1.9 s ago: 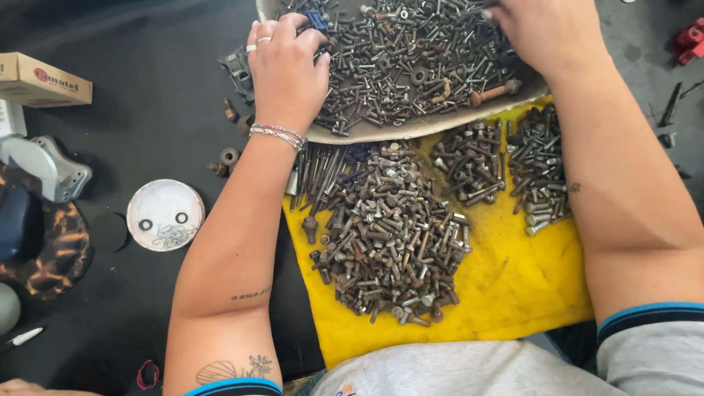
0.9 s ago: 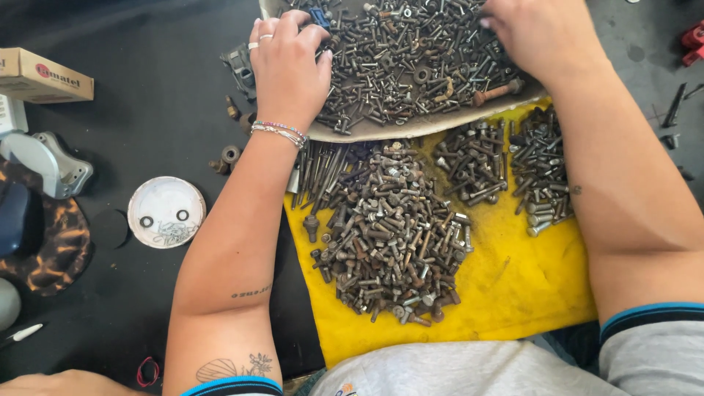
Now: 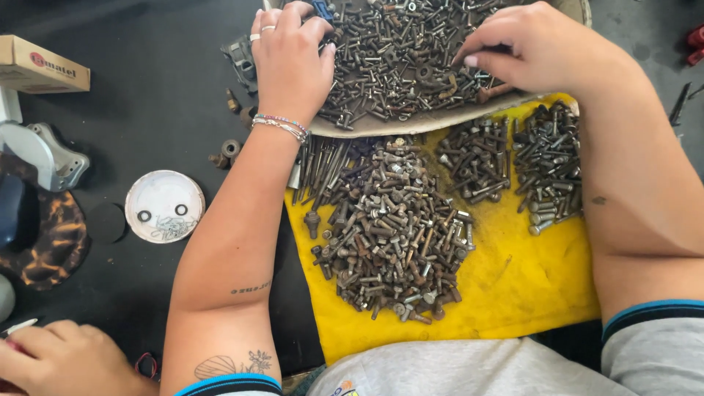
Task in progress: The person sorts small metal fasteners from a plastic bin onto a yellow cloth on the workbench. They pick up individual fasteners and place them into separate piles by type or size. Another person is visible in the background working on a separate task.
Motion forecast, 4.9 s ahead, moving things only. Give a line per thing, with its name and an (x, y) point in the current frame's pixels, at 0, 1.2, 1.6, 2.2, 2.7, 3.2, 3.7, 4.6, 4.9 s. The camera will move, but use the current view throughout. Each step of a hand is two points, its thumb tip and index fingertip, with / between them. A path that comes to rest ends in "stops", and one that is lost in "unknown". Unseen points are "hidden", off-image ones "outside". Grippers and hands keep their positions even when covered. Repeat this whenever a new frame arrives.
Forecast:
long thin dark screw: hidden hidden hidden hidden hidden (499, 98) (517, 84) (519, 78) (515, 77)
left hand: (331, 46)/(329, 35) (329, 46)/(328, 35) (326, 42)/(329, 34) (315, 40)/(326, 37) (300, 45)/(320, 33) (301, 39)/(312, 19) (303, 29)/outside (302, 119)/(294, 71) (304, 120)/(297, 75)
right hand: (472, 63)/(464, 58) (481, 61)/(484, 51) (459, 62)/(463, 54) (373, 68)/(382, 64) (402, 57)/(403, 48) (503, 97)/(505, 95) (522, 80)/(522, 81) stops

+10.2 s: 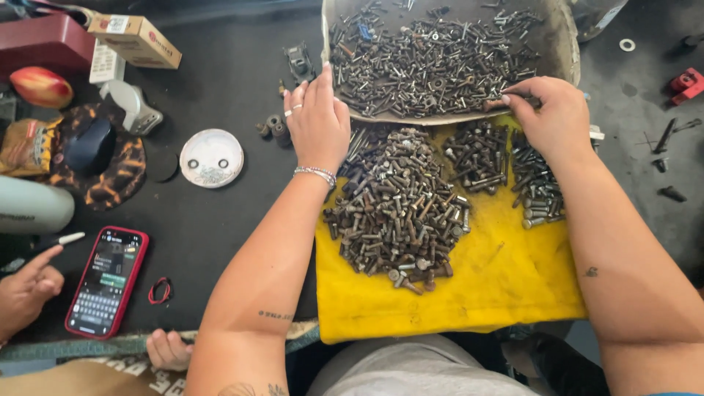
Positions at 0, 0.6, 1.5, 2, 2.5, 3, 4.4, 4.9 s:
short dark bolt: hidden hidden (374, 57) (374, 142) hidden hidden hidden hidden
small steel bolt: hidden hidden hidden hidden hidden hidden (369, 14) (375, 34)
left hand: (331, 100)/(327, 68) (342, 61)/(345, 40) (369, 64)/(374, 58) (375, 149)/(376, 137) (344, 79)/(346, 71) (336, 18)/(343, 22) (371, 20)/(360, 9) (383, 41)/(368, 39)

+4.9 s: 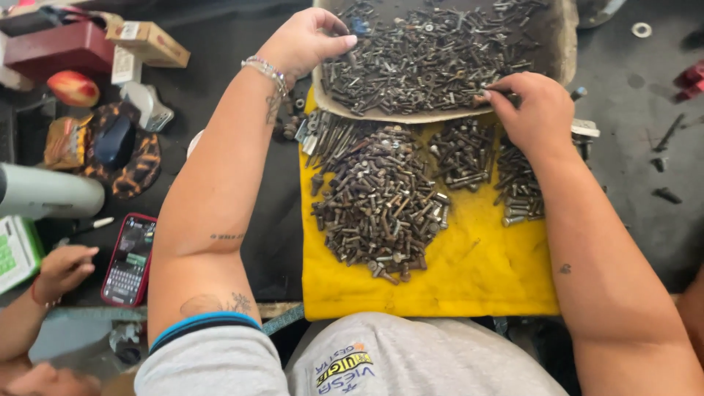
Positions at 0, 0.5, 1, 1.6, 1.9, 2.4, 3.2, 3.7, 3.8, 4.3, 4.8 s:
long thin dark screw: (491, 89) (540, 62) (525, 75) stops
small steel bolt: (350, 33) (552, 160) hidden hidden hidden hidden hidden hidden hidden hidden hidden
left hand: (356, 41)/(345, 38) (548, 170)/(555, 147) (392, 48)/(386, 40) (328, 18)/(326, 19) (319, 9)/(324, 12) (368, 125)/(361, 123) (325, 71)/(330, 62) (314, 73)/(313, 55) (315, 73)/(312, 55) (312, 72)/(320, 49) (326, 64)/(301, 32)
right hand: (488, 90)/(494, 88) (538, 66)/(539, 62) (527, 77)/(531, 72) stops

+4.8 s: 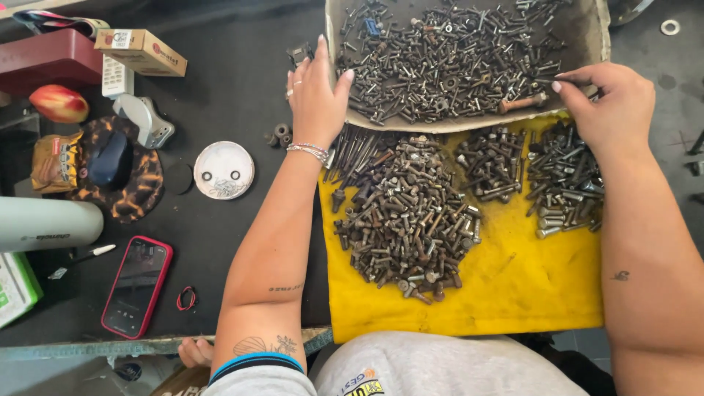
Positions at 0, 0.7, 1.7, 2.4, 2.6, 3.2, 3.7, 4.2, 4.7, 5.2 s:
left hand: (348, 72)/(320, 38) (333, 74)/(326, 42) (332, 77)/(326, 43) stops

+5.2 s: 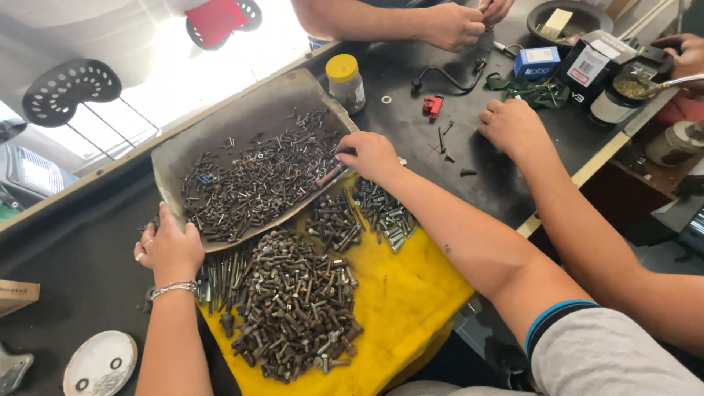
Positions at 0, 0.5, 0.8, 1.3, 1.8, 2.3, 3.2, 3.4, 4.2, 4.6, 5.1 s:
left hand: (189, 227)/(162, 207) (189, 224)/(162, 206) (189, 225)/(162, 207) (190, 225)/(163, 206) (190, 226)/(163, 207) (191, 225)/(163, 206) (190, 223)/(163, 204) (191, 225)/(163, 205) (191, 225)/(163, 205) (192, 225)/(163, 205) (185, 225)/(152, 180)

